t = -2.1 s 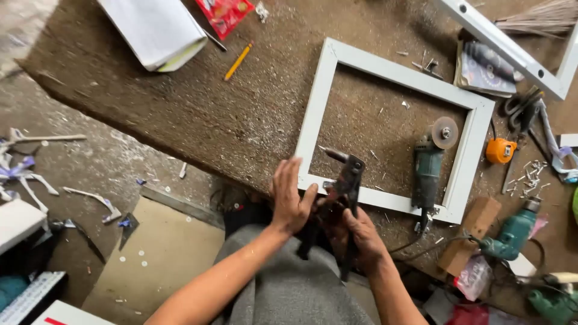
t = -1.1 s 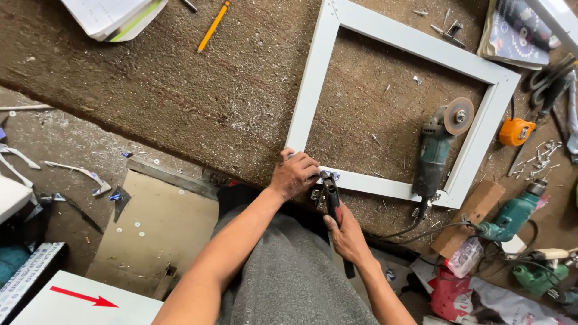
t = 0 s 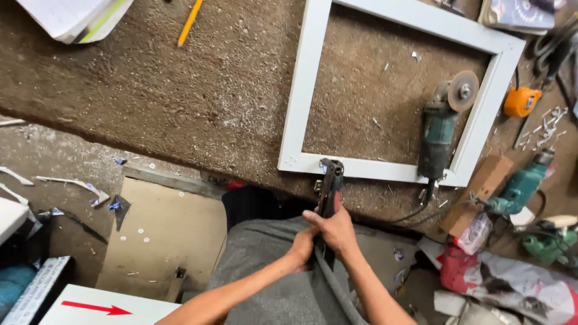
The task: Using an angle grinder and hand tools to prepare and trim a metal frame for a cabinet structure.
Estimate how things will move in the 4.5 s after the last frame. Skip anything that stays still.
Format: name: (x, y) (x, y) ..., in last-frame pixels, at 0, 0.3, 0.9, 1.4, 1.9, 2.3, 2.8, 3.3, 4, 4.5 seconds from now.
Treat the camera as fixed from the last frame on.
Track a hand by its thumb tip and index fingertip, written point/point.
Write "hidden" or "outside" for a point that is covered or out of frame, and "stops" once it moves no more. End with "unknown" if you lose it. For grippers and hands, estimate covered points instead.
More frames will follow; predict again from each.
black and red hand rivet gun: (329, 206) (332, 206) (377, 202) (383, 108) stops
white metal frame with two hinges: (397, 87) (397, 87) (397, 87) (397, 87) (392, 95) (374, 97) (369, 96) (406, 77) outside outside
green angle grinder: (441, 129) (441, 129) (441, 129) (441, 129) (441, 129) (461, 137) (525, 171) (558, 184) hidden hidden
left hand: (322, 226)/(330, 232) (317, 218)/(328, 225) (327, 220)/(324, 212) (338, 190)/(312, 177) (325, 181)/(305, 183) (332, 158)/(317, 145) (304, 134)/(278, 108) (329, 160)/(299, 135) outside outside
right hand: (306, 214)/(318, 212) (339, 223)/(344, 197) (353, 203)/(359, 209) (399, 143)/(414, 124) (447, 173)/(472, 161) (451, 161)/(452, 138) (507, 185)/(518, 181) (538, 173)/(539, 155) (469, 22)/(442, 43) outside

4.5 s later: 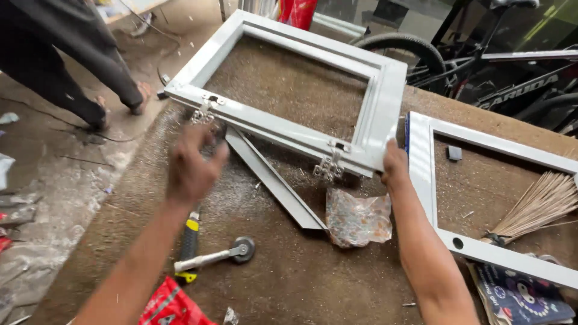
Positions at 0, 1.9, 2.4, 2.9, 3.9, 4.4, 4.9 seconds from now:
white metal frame with two round holes: (506, 199) outside outside outside outside stops
left hand: (222, 144)/(213, 136) outside outside outside outside outside outside
right hand: (390, 135)/(390, 151) outside outside unknown

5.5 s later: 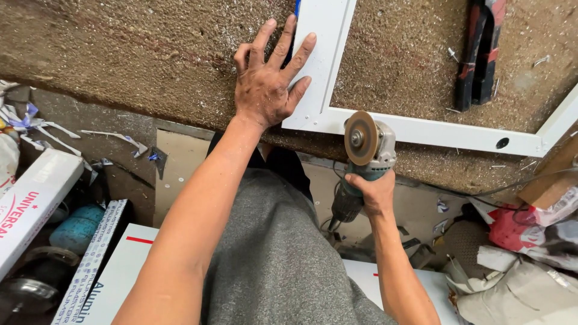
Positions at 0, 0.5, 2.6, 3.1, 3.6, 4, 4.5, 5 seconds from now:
green angle grinder: (361, 170) (366, 174) hidden hidden (370, 138) (362, 171) (362, 169) (362, 166)
right hand: (349, 175)/(359, 163) (353, 181)/(362, 175) unknown

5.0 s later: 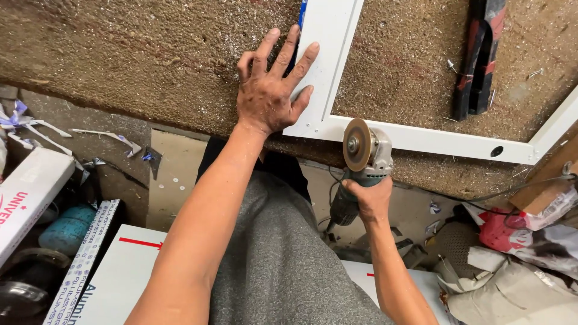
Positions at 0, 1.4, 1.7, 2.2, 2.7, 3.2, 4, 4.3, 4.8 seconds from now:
green angle grinder: (361, 173) (362, 174) (361, 173) (361, 172) (361, 172) (361, 172) (373, 175) stops
right hand: (345, 180)/(358, 167) (346, 180)/(358, 167) (346, 180)/(360, 164) (346, 180)/(358, 168) (345, 180)/(357, 168) (345, 179)/(358, 167) (358, 180)/(369, 160) (358, 186)/(366, 176) (357, 182)/(367, 173)

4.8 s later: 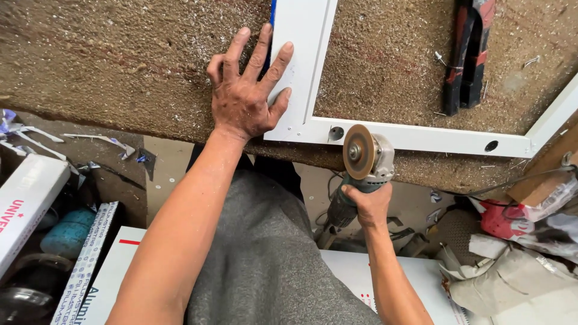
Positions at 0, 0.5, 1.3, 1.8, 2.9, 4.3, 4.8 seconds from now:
green angle grinder: (360, 177) (361, 176) (362, 176) (362, 175) (360, 175) (405, 125) (407, 134)
left hand: (291, 87)/(291, 46) (292, 87)/(290, 45) (292, 85)/(291, 46) (292, 86)/(291, 46) (291, 85)/(290, 44) (284, 141)/(265, 112) (285, 120)/(266, 108)
right hand: (345, 184)/(356, 173) (345, 183)/(356, 172) (345, 183)/(354, 175) (344, 182)/(354, 174) (344, 181)/(353, 178) (404, 149)/(395, 127) (413, 160)/(385, 123)

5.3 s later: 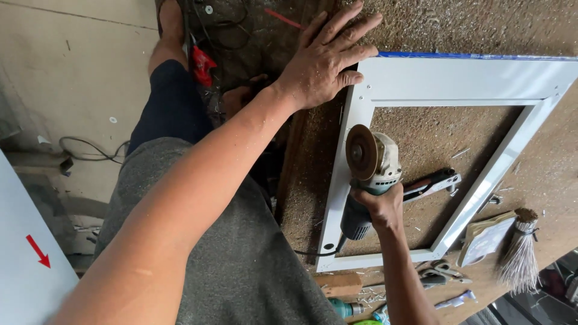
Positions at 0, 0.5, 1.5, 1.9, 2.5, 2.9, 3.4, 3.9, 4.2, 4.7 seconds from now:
green angle grinder: (370, 182) (370, 181) (370, 180) (370, 179) (369, 181) (372, 186) (384, 181) stops
right hand: (353, 192)/(360, 175) (353, 190)/(359, 177) (353, 191)/(359, 181) (354, 192)/(360, 182) (352, 191)/(360, 178) (354, 196)/(362, 177) (370, 191)/(376, 169) stops

